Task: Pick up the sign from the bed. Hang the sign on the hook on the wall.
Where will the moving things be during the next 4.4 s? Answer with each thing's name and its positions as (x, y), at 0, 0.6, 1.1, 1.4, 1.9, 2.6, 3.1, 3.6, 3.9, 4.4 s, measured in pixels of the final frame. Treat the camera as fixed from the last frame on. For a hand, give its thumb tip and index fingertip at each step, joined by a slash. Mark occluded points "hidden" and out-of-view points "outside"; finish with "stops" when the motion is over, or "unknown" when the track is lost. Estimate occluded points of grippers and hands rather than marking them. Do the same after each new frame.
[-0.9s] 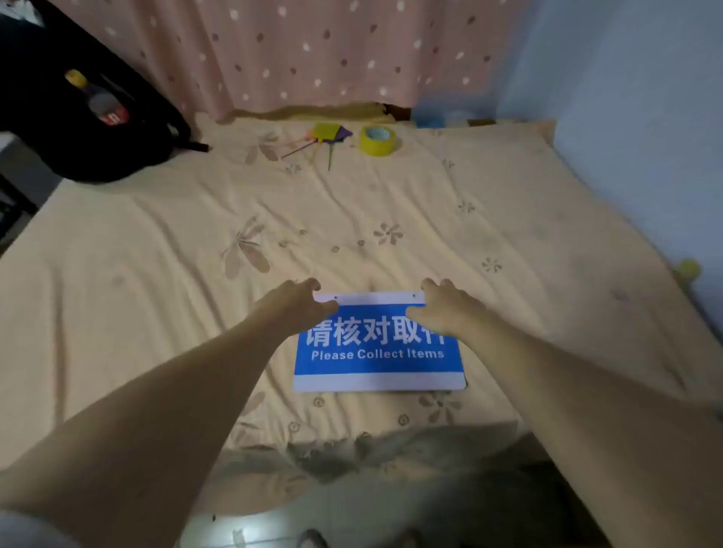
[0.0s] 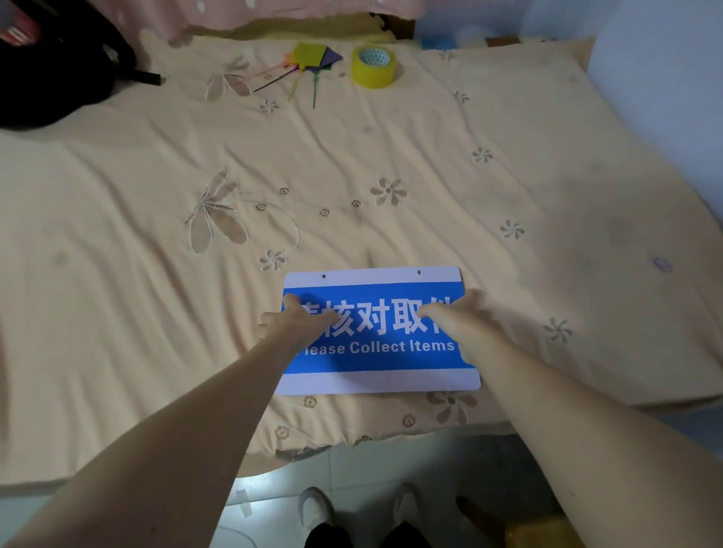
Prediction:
blue and white sign: (376, 329) (383, 215) hidden hidden hidden hidden hidden hidden hidden hidden
left hand: (334, 309)/(299, 304) (327, 179)/(265, 176) unknown
right hand: (414, 311)/(452, 304) (455, 177)/(511, 182) unknown

